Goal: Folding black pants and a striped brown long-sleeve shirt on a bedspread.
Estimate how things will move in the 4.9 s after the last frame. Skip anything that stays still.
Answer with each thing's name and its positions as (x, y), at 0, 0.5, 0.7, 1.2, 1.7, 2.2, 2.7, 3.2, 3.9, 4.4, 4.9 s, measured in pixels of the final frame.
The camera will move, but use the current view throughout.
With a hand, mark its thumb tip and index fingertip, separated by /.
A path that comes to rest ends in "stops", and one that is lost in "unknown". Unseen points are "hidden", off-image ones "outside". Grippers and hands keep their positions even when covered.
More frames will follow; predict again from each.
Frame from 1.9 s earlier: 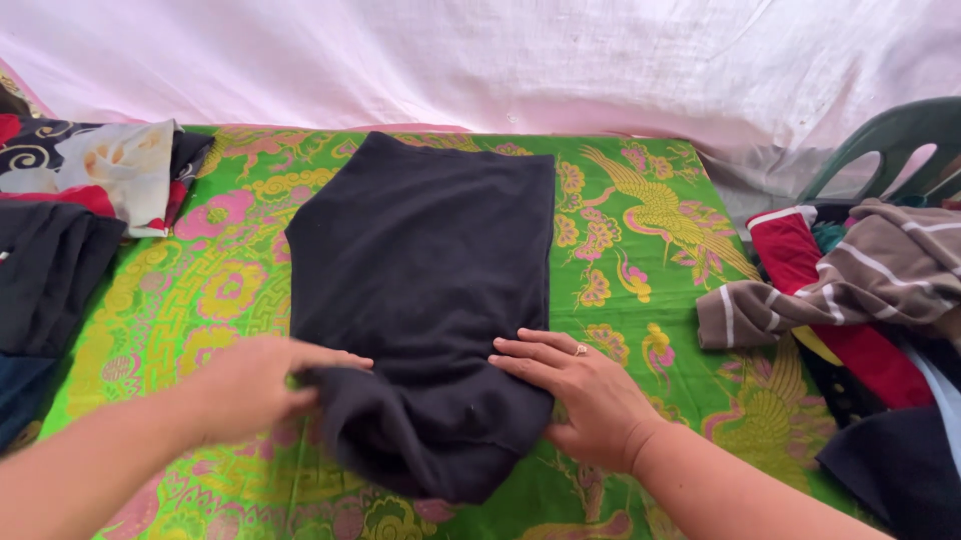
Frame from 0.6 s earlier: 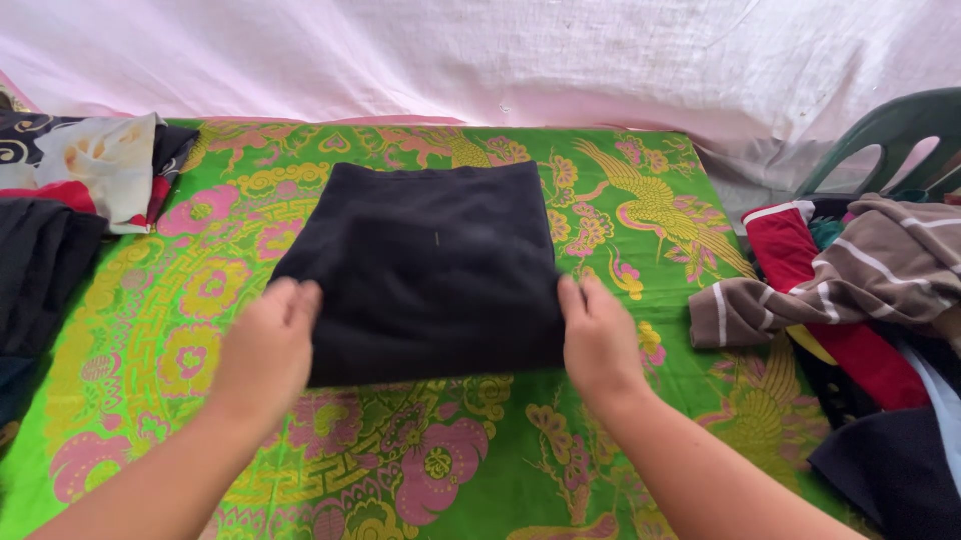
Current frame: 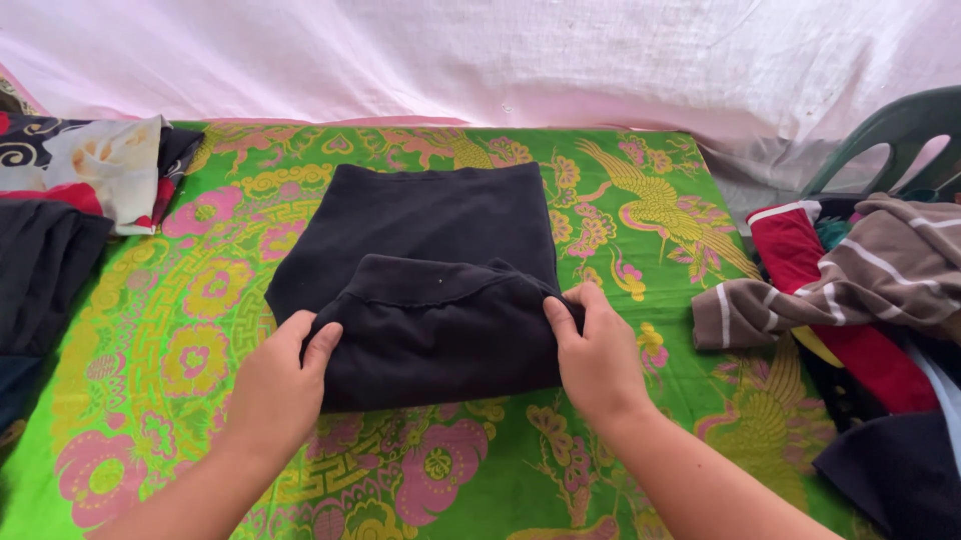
black pants: (428, 288) (427, 290) (427, 290) (431, 284) (428, 286) (428, 286) (428, 286) (428, 286) (428, 286) (426, 286) (410, 355)
left hand: (337, 326)/(316, 342) (351, 343)/(323, 298) (418, 348)/(383, 266) (437, 377)/(405, 280) (437, 381)/(402, 281) (435, 382)/(404, 285) (436, 384)/(406, 288) (435, 381)/(406, 286) (424, 398)/(411, 310) (343, 410)/(401, 336) (252, 464)/(344, 439)
right hand: (551, 301)/(562, 307) (547, 300)/(548, 284) (511, 275)/(479, 262) (458, 323)/(474, 309) (486, 277)/(492, 267) (526, 273)/(522, 274) (442, 317)/(448, 307) (590, 202)/(589, 226) (469, 448)/(441, 318) (541, 392)/(448, 328) (560, 417)/(476, 383)

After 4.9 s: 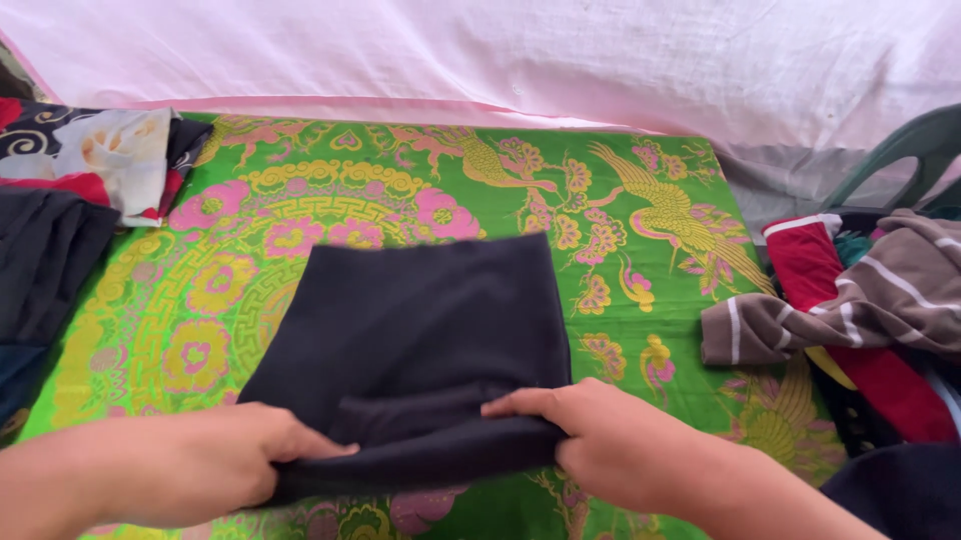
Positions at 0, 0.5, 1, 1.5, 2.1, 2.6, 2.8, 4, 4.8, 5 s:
black pants: (420, 368) (433, 355) (435, 357) (434, 353) (437, 335) (442, 340) (442, 340) (426, 340) (227, 287) (44, 223)
left hand: (258, 474)/(351, 450) (302, 339)/(321, 332) (322, 336)/(313, 307) (325, 366)/(332, 308) (325, 325)/(341, 277) (429, 311)/(408, 255) (434, 354)/(421, 294) (366, 347)/(322, 292) (117, 291)/(162, 267) outside
right hand: (574, 440)/(487, 401) (568, 342)/(556, 315) (554, 332)/(569, 294) (547, 342)/(546, 304) (541, 292)/(535, 265) (457, 305)/(460, 247) (457, 352)/(448, 296) (505, 331)/(534, 277) (355, 251)/(386, 243) (214, 176)/(234, 166)

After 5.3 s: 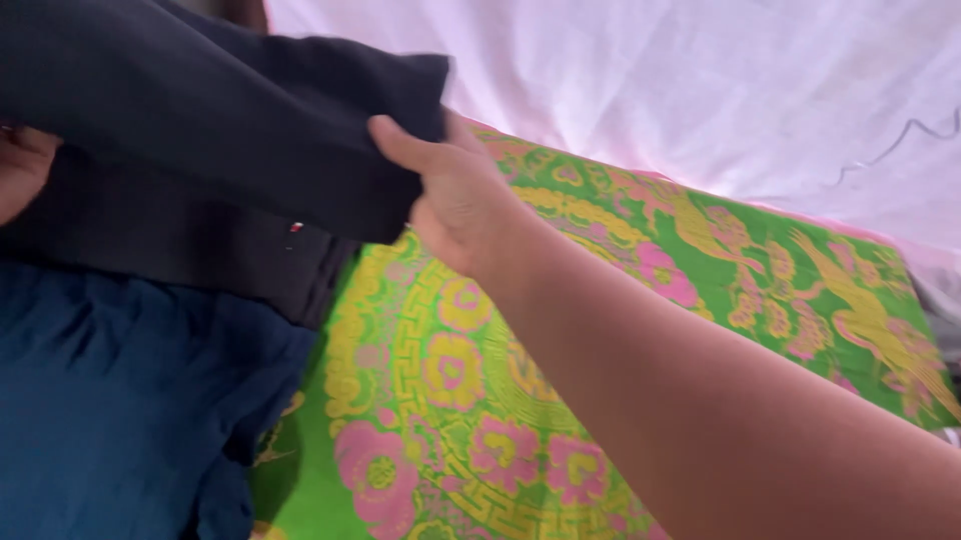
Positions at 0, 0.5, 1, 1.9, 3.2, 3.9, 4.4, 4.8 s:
black pants: (225, 112) (202, 188) (177, 191) (245, 182) stops
brown striped long-sleeve shirt: outside outside outside outside outside outside outside (937, 375)
left hand: (8, 115)/(47, 116) (142, 186)/(146, 180) (159, 234)/(105, 233) (470, 346)/(468, 323) outside outside outside/(951, 468) (816, 503)/(857, 481)
right hand: (384, 126)/(386, 99) (245, 232)/(305, 153) (279, 270)/(309, 179) (473, 403)/(453, 346) outside outside (885, 512)/(866, 519) (856, 470)/(829, 463)

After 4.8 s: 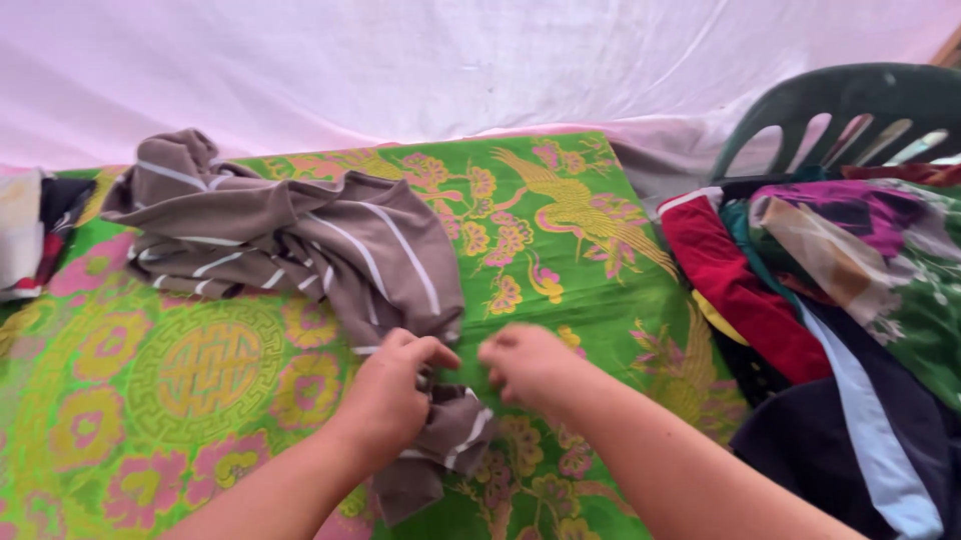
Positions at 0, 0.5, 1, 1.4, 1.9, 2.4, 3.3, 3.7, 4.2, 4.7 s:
brown striped long-sleeve shirt: (323, 255) (385, 297) (468, 387) (225, 388) (151, 338) (460, 296) (461, 325) (423, 323) (434, 330) (444, 337)
left hand: (417, 403)/(453, 367) (356, 288)/(362, 258) (417, 393)/(411, 364) (31, 317)/outside (229, 449)/(243, 405) (565, 435)/(574, 401) (159, 190)/(86, 143) (257, 347)/(294, 304) (261, 393)/(253, 365) (208, 350)/(240, 308)
right hand: (476, 356)/(477, 358) (470, 313)/(472, 303) (566, 328)/(578, 282) (294, 298)/(280, 268) (439, 213)/(418, 209) (599, 124)/(573, 110) (466, 383)/(472, 300) (473, 399)/(463, 318) (475, 386)/(475, 318) (395, 437)/(389, 375)

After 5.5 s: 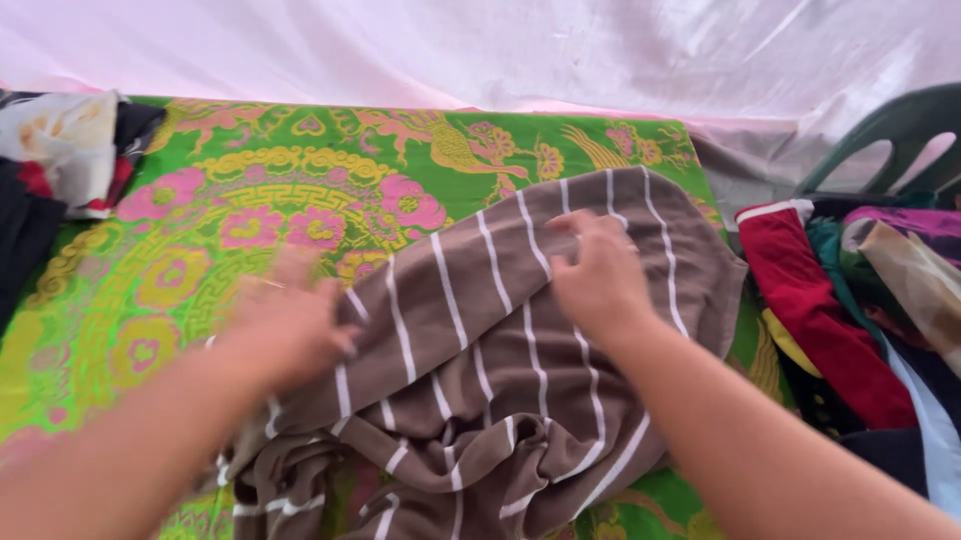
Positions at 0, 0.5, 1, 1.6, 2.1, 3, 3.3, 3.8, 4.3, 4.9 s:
brown striped long-sleeve shirt: (488, 353) (453, 325) (440, 349) (436, 368) (440, 398) (466, 354) (454, 297) (422, 287) (430, 303) (422, 311)
left hand: (351, 332)/(332, 294) (236, 212)/(201, 188) (248, 262)/(277, 216) (258, 285)/(248, 256) (372, 351)/(377, 312) (338, 319)/(327, 299) (189, 208)/(190, 194) (260, 299)/(180, 250) (133, 356)/(151, 315) (207, 249)/(190, 218)
right hand: (553, 260)/(557, 230) (561, 309)/(594, 249) (581, 196)/(564, 135) (528, 226)/(569, 250) (467, 347)/(466, 353) (598, 270)/(629, 225) (692, 136)/(719, 115) (591, 260)/(601, 218) (734, 314)/(720, 305) (630, 202)/(651, 158)

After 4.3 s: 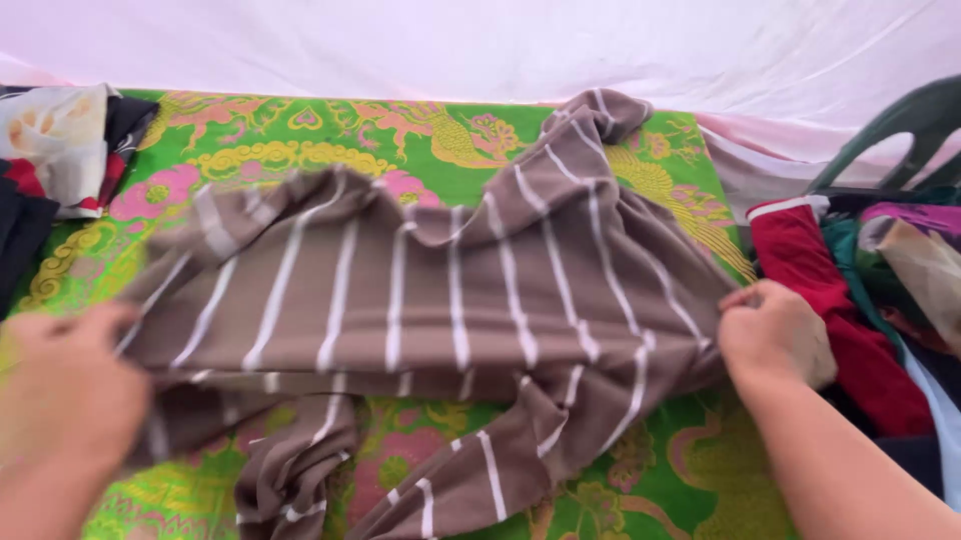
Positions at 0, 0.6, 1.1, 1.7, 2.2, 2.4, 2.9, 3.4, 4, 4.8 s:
brown striped long-sleeve shirt: (428, 300) (420, 307) (431, 273) (433, 274) (423, 268) (424, 271) (428, 271) (417, 229) (402, 239) (413, 266)
left hand: (123, 353)/(141, 311) (199, 243)/(182, 210) (196, 183)/(132, 125) (155, 342)/(100, 350) unknown
right hand: (740, 313)/(726, 304) (635, 197)/(656, 152) (754, 105)/(775, 104) (587, 301)/(600, 249) (558, 373)/(527, 322) (455, 524)/(348, 461) (468, 389)/(446, 366) (593, 254)/(645, 216) (690, 262)/(691, 274) (735, 328)/(741, 345)

